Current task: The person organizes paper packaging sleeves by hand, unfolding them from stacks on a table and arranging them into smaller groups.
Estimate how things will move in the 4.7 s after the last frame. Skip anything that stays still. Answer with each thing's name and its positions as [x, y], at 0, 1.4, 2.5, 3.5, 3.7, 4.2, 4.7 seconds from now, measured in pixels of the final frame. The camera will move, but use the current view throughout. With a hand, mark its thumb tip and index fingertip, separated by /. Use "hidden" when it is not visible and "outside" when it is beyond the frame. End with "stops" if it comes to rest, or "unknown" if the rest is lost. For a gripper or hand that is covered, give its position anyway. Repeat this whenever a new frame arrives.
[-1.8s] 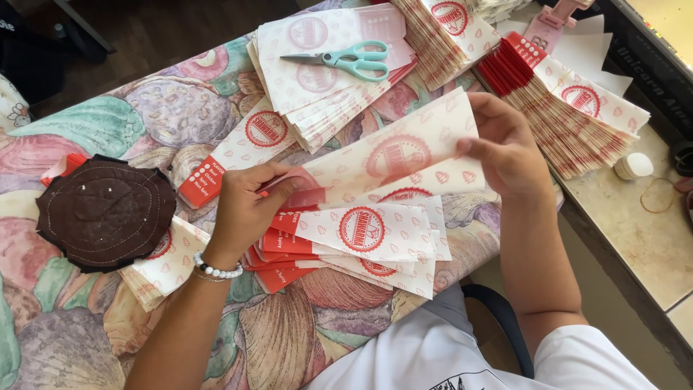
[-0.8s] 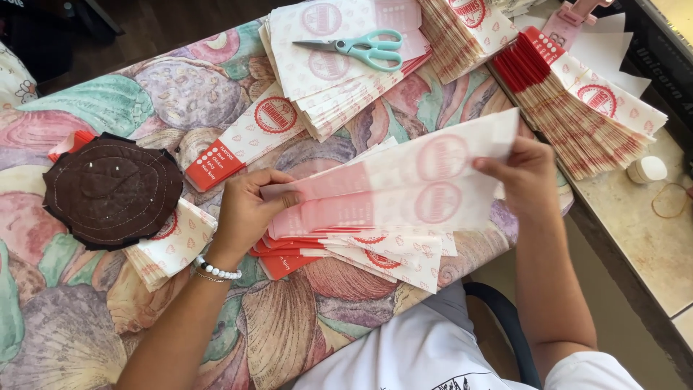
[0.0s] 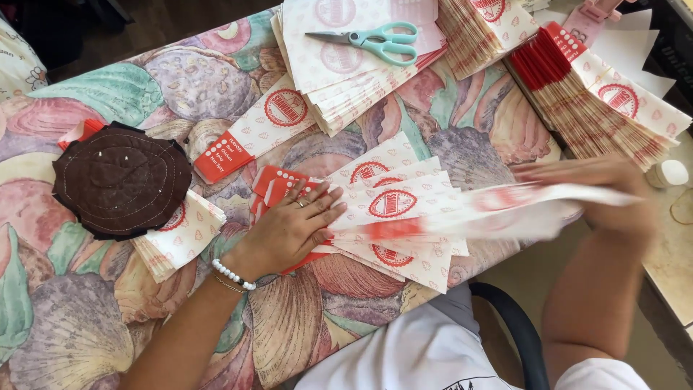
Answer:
red and white paper sleeve: [498, 208] [373, 219] hidden hidden hidden hidden hidden
red and white paper sleeve: [485, 9] [497, 10] [398, 190] [525, 159] [519, 162] [487, 203] [398, 177]
left hand: [332, 232]/[349, 205] [354, 248]/[349, 224] [328, 172]/[340, 165] [311, 198]/[318, 195] [332, 222]/[325, 214] [338, 218]/[352, 192] [312, 237]/[322, 203]
right hand: [564, 204]/[537, 182] [531, 33]/[528, 33] [508, 182]/[494, 127] [616, 164]/[621, 150] [622, 172]/[627, 151] [533, 169]/[529, 153] [487, 198]/[467, 181]

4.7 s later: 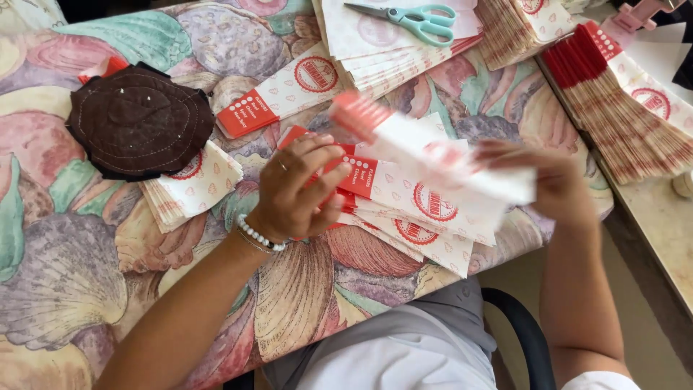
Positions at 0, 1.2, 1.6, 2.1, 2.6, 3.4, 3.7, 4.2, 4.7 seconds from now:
red and white paper sleeve: [433, 154] [404, 186] hidden hidden hidden hidden hidden hidden hidden
red and white paper sleeve: hidden [452, 118] [429, 180] [419, 182] [425, 176] [513, 171] [581, 152] [544, 185] [423, 180]
left hand: [346, 199]/[357, 168] [347, 154]/[325, 97] [351, 165]/[354, 131] [358, 155]/[330, 178] [352, 156]/[340, 142] [345, 160]/[340, 145] [325, 177]/[347, 179] [363, 197]/[372, 183] [357, 181]/[373, 142]
right hand: [518, 189]/[499, 169] [544, 131]/[567, 116] [510, 184]/[532, 160] [522, 168]/[532, 137] [494, 168]/[514, 136] [599, 154]/[612, 158] [650, 160]/[653, 157] [604, 166]/[614, 150] [486, 207]/[465, 198]

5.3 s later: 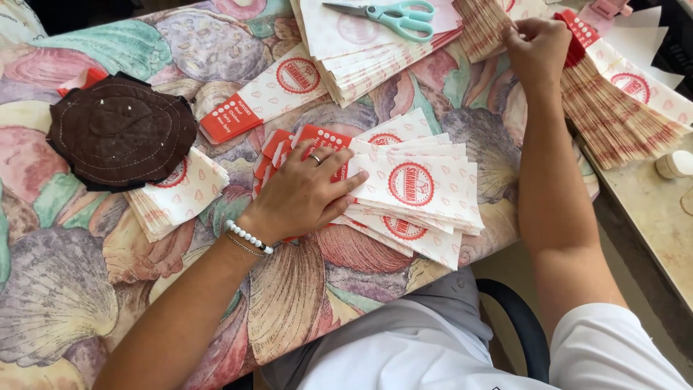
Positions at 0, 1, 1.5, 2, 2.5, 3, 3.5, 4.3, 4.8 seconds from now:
red and white paper sleeve: [509, 11] [413, 150] [430, 161] [426, 177] [419, 151] [550, 116] [458, 182] [393, 164] [395, 166]
left hand: [352, 198]/[363, 177] [324, 137]/[321, 125] [347, 193]/[343, 149] [348, 183]/[351, 161] [339, 156]/[333, 148] [311, 159]/[330, 162] [345, 164]/[358, 139] [349, 210]/[335, 163] [396, 244]/[408, 171]
right hand: [507, 24]/[504, 29] [487, 164]/[505, 142] [516, 152]/[529, 129] [527, 123]/[531, 122] [490, 145]/[500, 124] [664, 123]/[648, 94] [519, 175]/[523, 161] [469, 176]/[445, 171] [453, 224]/[434, 160]

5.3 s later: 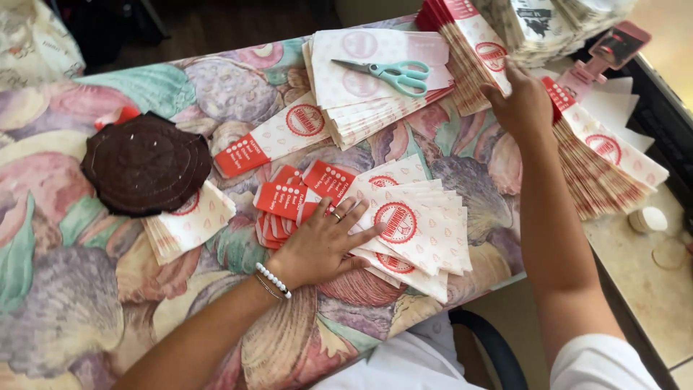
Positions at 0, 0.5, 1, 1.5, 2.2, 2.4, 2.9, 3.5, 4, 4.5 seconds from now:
red and white paper sleeve: [485, 46] [480, 41] [375, 186] [386, 216] [398, 200] [421, 209] [437, 221] [550, 171] [370, 222] [370, 222]
left hand: [370, 265]/[385, 223] [366, 269]/[375, 220] [317, 188]/[290, 115] [332, 204]/[348, 187] [327, 172]/[319, 163] [326, 180]/[325, 173] [302, 179]/[328, 160] [342, 213]/[342, 205] [369, 233]/[385, 211] [359, 235]/[362, 212]
right hand: [480, 88]/[501, 69] [517, 59]/[519, 54] [449, 176]/[465, 164] [450, 201]/[476, 182] [464, 191]/[478, 168] [504, 191]/[522, 173] [494, 211]/[488, 199] [596, 231]/[580, 212] [485, 190]/[475, 128] [497, 77]/[498, 84]

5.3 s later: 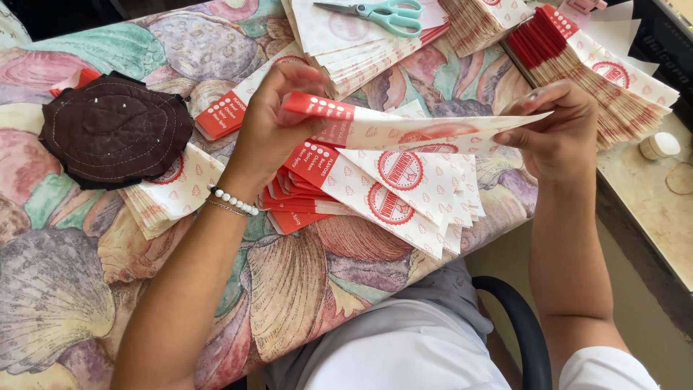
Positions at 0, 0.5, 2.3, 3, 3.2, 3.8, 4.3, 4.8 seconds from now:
red and white paper sleeve: [417, 128] [424, 123] [434, 148] [411, 139] [398, 145] [400, 163] stops
red and white paper sleeve: hidden hidden hidden hidden hidden [516, 11] [474, 48] [435, 119]
left hand: [329, 116]/[316, 82] [339, 122]/[333, 109] [278, 101]/[305, 84] [317, 112]/[327, 110] [374, 160]/[388, 132] [369, 159]/[382, 133] [314, 91]/[297, 46] [350, 158]/[351, 142]
right hand: [504, 140]/[526, 109] [509, 94]/[519, 83] [501, 134]/[500, 130] [478, 148]/[461, 136] [483, 158]/[452, 113] [530, 14]/[521, 25] [606, 17]/[640, 1] [546, 70]/[568, 47]

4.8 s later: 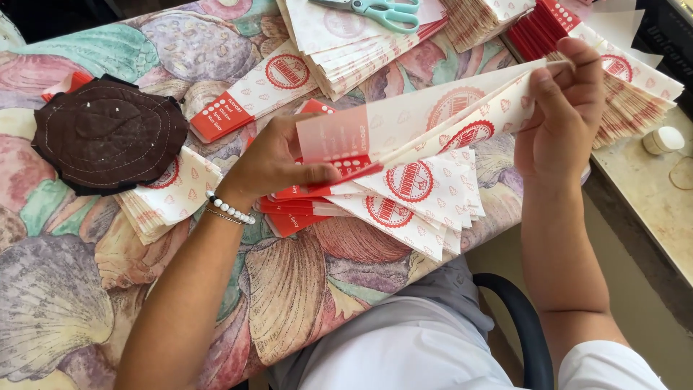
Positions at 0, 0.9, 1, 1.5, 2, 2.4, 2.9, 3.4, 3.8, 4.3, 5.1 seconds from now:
red and white paper sleeve: [428, 125] [421, 149] [422, 152] [401, 149] [400, 154] [427, 133] [440, 140] [513, 131] [475, 177] [461, 117] [384, 173]
left hand: [340, 168]/[342, 149] [349, 148]/[358, 127] [349, 145]/[359, 125] [327, 149]/[354, 122] [350, 157]/[356, 130] [343, 120]/[336, 121] [335, 129]/[336, 120] [295, 143]/[329, 143] [352, 173]/[368, 154] [323, 130]/[333, 124] [362, 178]/[373, 149]
right hand: [541, 71]/[564, 48] [530, 91]/[567, 48] [490, 156]/[552, 70] [410, 179]/[410, 155] [419, 128]/[414, 129] [480, 123]/outside [516, 109]/[527, 97] [577, 119]/[586, 111] [538, 157]/[520, 129] [521, 162]/[504, 145] [497, 0]/outside

